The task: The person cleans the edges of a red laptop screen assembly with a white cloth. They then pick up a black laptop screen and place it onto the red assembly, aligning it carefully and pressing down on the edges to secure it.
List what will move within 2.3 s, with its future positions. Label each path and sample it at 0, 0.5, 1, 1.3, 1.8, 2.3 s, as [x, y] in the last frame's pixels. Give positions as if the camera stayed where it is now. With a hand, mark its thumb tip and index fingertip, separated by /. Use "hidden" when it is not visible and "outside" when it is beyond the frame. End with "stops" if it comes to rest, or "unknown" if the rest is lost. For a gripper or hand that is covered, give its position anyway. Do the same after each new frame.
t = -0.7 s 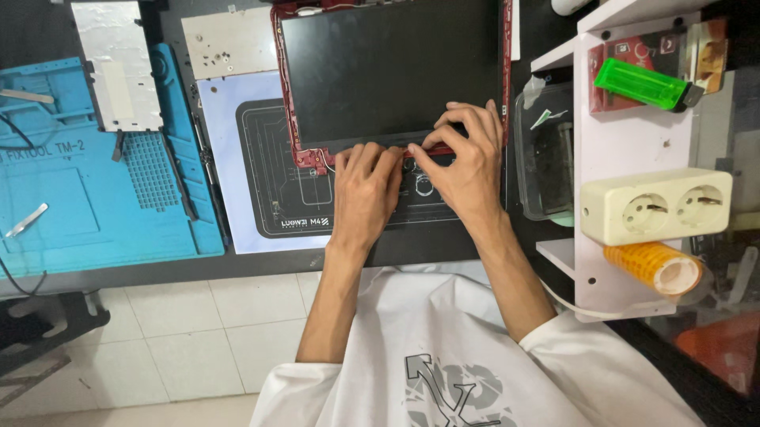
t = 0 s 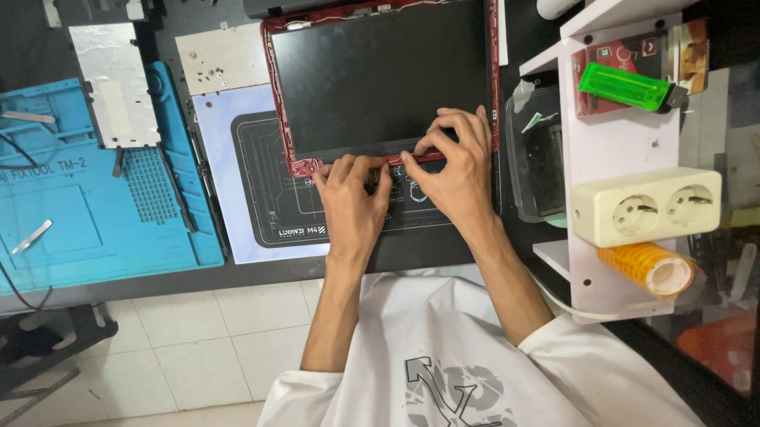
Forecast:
left hand: [387, 167]/[382, 164] [374, 164]/[366, 158] [373, 163]/[372, 158] [373, 160]/[369, 158] [374, 166]/[366, 166] [372, 166]/[364, 160]

